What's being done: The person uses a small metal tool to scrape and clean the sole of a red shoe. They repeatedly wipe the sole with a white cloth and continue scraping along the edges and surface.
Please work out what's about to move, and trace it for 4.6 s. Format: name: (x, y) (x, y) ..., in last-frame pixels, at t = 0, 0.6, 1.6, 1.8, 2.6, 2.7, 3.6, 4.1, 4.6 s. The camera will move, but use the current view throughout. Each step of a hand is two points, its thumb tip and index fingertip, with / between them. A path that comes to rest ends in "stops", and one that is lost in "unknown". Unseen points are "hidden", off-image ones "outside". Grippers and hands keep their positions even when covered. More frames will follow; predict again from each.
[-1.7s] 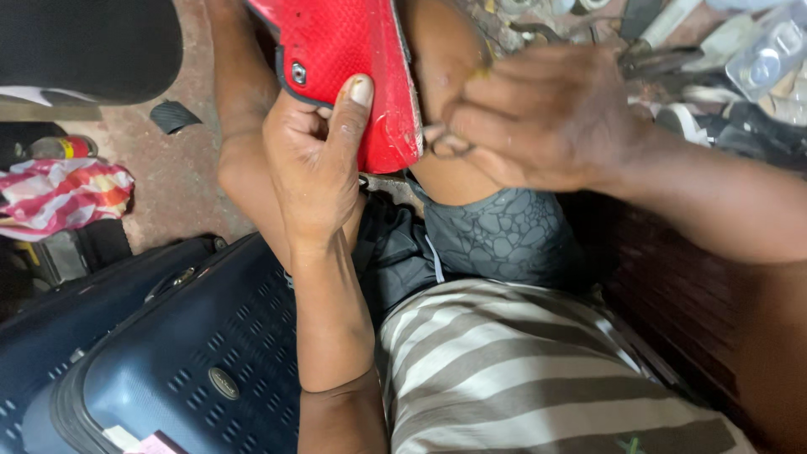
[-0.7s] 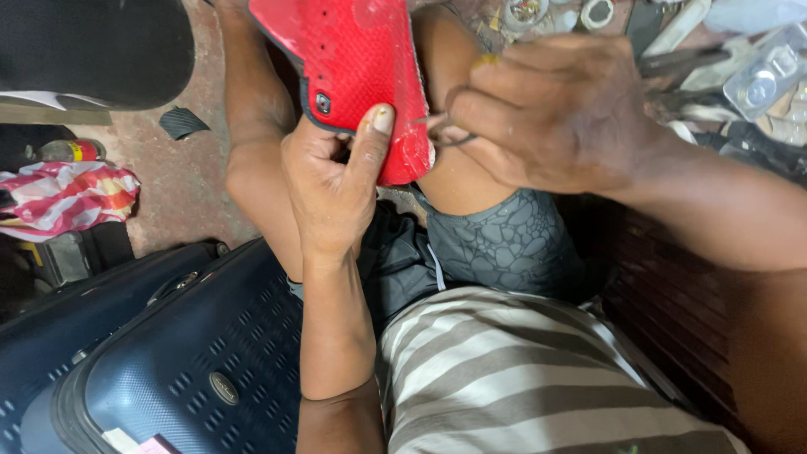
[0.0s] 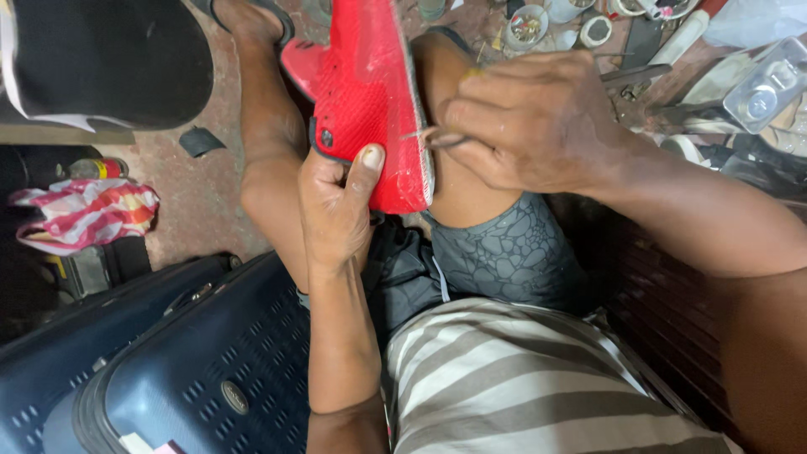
red sneaker: (372, 95) (375, 100) (258, 148) (253, 147) (265, 151) (263, 151) (234, 127) (263, 117) (258, 116)
metal scissors: (504, 116) (518, 131) (334, 105) (331, 106) (352, 120) (356, 112) (379, 126) (386, 113) (388, 120)
left hand: (375, 152)/(374, 121) (370, 160)/(373, 121) (301, 195)/(281, 153) (301, 194)/(281, 158) (308, 201)/(282, 161) (308, 201)/(279, 160) (284, 162)/(273, 136) (288, 171)/(282, 134) (282, 164)/(276, 130)
right hand: (441, 134)/(474, 114) (440, 145)/(467, 129) (295, 131)/(289, 121) (304, 144)/(291, 133) (309, 163)/(303, 147) (318, 160)/(310, 141) (345, 141)/(334, 111) (340, 152)/(347, 129) (344, 164)/(351, 144)

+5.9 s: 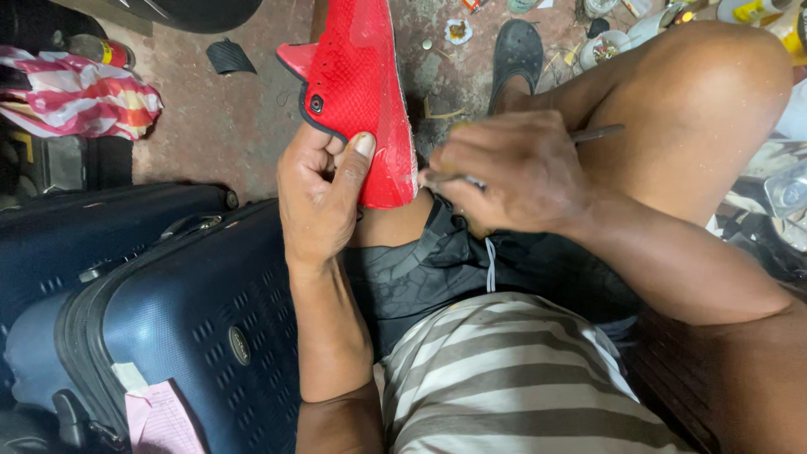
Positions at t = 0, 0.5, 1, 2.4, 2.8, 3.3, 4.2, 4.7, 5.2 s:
red sneaker: (357, 78) (363, 82) (360, 80) (359, 81) (358, 83) (349, 79) (359, 89) (326, 66) (323, 77)
metal scissors: (504, 159) (505, 147) (509, 154) (500, 138) (499, 151) (499, 145) (472, 128) (470, 143) (465, 151)
left hand: (365, 141)/(365, 106) (377, 141)/(375, 130) (376, 140)/(372, 127) (362, 122)/(364, 84) (361, 123)/(365, 87) (353, 119)/(357, 82) (351, 116)/(359, 75) (310, 101)/(327, 86) (282, 124)/(314, 130)
right hand: (431, 183)/(444, 161) (439, 169)/(452, 144) (436, 180)/(444, 153) (432, 167)/(444, 147) (438, 173)/(442, 153) (439, 179)/(442, 155) (429, 148)/(440, 145) (459, 85)/(453, 93) (444, 106)/(444, 116)

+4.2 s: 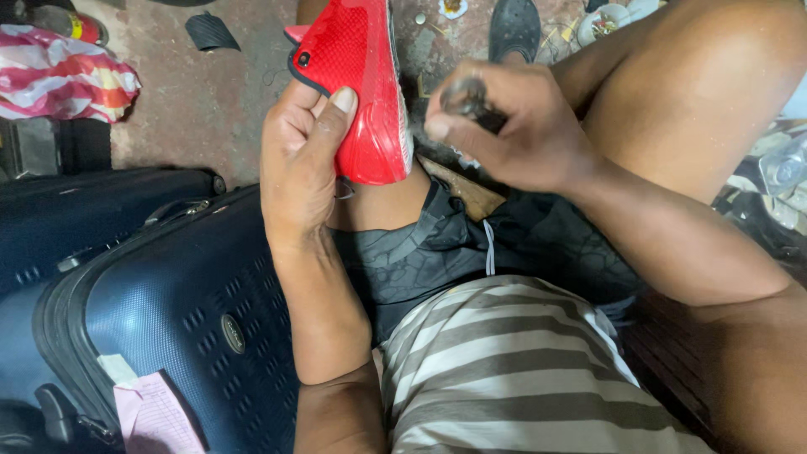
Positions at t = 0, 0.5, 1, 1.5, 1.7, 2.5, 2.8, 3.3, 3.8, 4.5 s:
red sneaker: (357, 66) (322, 40) (319, 51) (342, 93) (342, 100) (349, 80) (355, 78) (360, 81) (361, 77) (362, 62)
metal scissors: (477, 108) (474, 125) (469, 133) (487, 78) (481, 102) (487, 114) (503, 112) (515, 117) (512, 128) (525, 122)
left hand: (348, 94)/(357, 51) (305, 77)/(322, 63) (276, 102)/(309, 110) (303, 97)/(274, 66) (299, 95)/(273, 70) (306, 68)/(292, 59) (309, 56)/(296, 52) (311, 50)/(302, 44) (312, 50)/(303, 44) (323, 68)/(312, 59)
right hand: (431, 130)/(443, 126) (464, 61)/(457, 70) (448, 84)/(447, 95) (439, 88)/(442, 84) (420, 108)/(444, 94) (416, 125)/(431, 112) (426, 125)/(435, 102) (430, 119)/(441, 94) (431, 129)/(439, 106) (440, 123)/(455, 102)

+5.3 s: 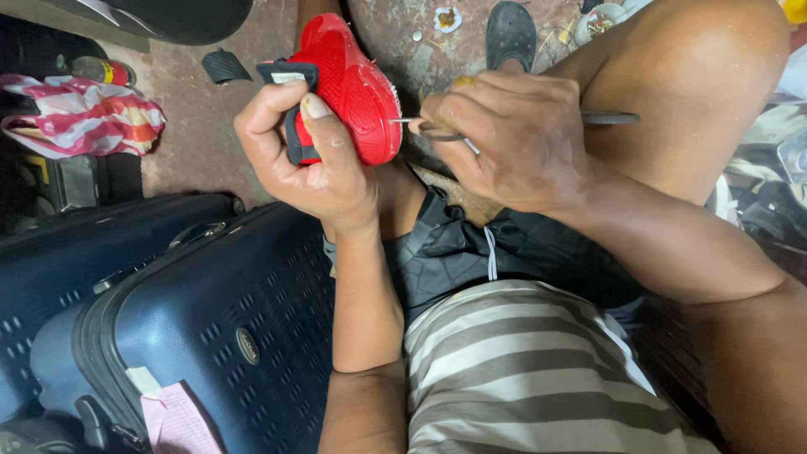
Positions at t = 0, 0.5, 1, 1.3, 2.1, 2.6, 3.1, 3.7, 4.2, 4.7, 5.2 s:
red sneaker: (347, 91) (347, 94) (350, 90) (351, 90) (354, 96) (370, 111) (370, 109) (364, 124) (358, 128) (377, 147) (371, 148)
metal scissors: (504, 124) (504, 140) (510, 141) (512, 142) (507, 141) (522, 102) (512, 122) (505, 141) (492, 138) (499, 109) (488, 122)
left hand: (313, 104)/(303, 100) (313, 107)/(302, 103) (318, 105)/(306, 99) (320, 107)/(304, 99) (307, 83)/(304, 81) (370, 116)/(288, 63) (365, 113)/(287, 74) (345, 98)/(280, 70) (338, 92)/(277, 66) (357, 113)/(274, 46) (354, 102)/(270, 42)
right hand: (425, 142)/(439, 121) (424, 145)/(435, 125) (433, 147)/(441, 122) (431, 144)/(441, 126) (427, 154)/(428, 129) (448, 99)/(473, 100) (435, 119)/(456, 114) (420, 138)/(431, 121) (414, 147)/(417, 126) (430, 100)/(450, 101) (418, 122)/(423, 108)

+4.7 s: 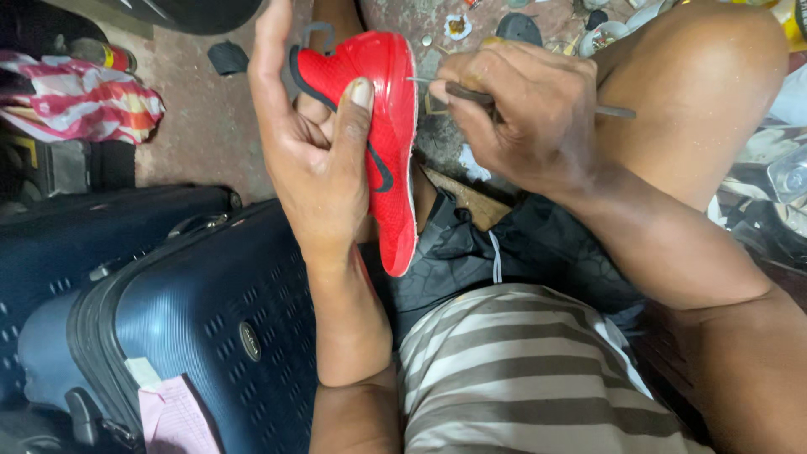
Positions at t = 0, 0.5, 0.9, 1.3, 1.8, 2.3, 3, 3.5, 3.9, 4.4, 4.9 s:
red sneaker: (385, 139) (378, 139) (375, 132) (376, 131) (377, 130) (380, 130) (382, 127) (381, 124) (379, 125) (379, 120) (385, 118)
metal scissors: (511, 101) (499, 114) (496, 99) (498, 102) (500, 100) (501, 115) (501, 131) (503, 120) (495, 146) (514, 110) (505, 128)
left hand: (366, 103)/(281, 32) (363, 91)/(277, 28) (358, 92)/(278, 33) (358, 102)/(279, 45) (356, 113)/(283, 62) (357, 112)/(287, 66) (361, 112)/(289, 68) (361, 111)/(288, 72) (357, 104)/(281, 67) (362, 144)/(294, 84) (369, 120)/(295, 75)
right hand: (441, 91)/(461, 91) (427, 113)/(434, 99) (418, 110)/(432, 103) (433, 89)/(450, 85) (429, 103)/(451, 101) (428, 121)/(442, 110) (430, 127)/(438, 109) (426, 130)/(431, 108) (420, 148)/(419, 118) (435, 115)/(452, 110) (422, 135)/(442, 126)

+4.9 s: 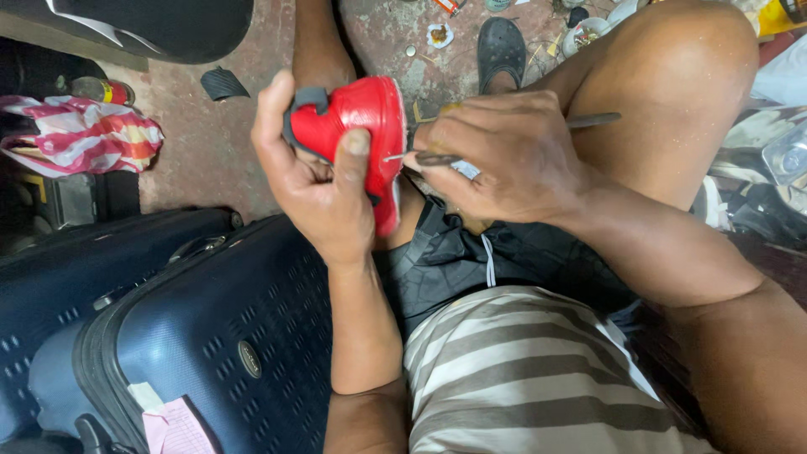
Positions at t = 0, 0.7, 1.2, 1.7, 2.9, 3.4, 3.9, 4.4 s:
red sneaker: (375, 136) (348, 195) (323, 185) (299, 174) (313, 204) (317, 200) (320, 199) (326, 202)
metal scissors: (492, 144) (416, 170) (391, 192) (388, 189) (426, 199) (431, 205) (435, 186) (439, 195)
left hand: (359, 139)/(285, 97) (308, 159)/(267, 111) unknown
right hand: (411, 152)/(430, 143) (365, 192)/(372, 179) (367, 229)/(365, 191) (367, 223)/(366, 190) (381, 235)/(376, 221) stops

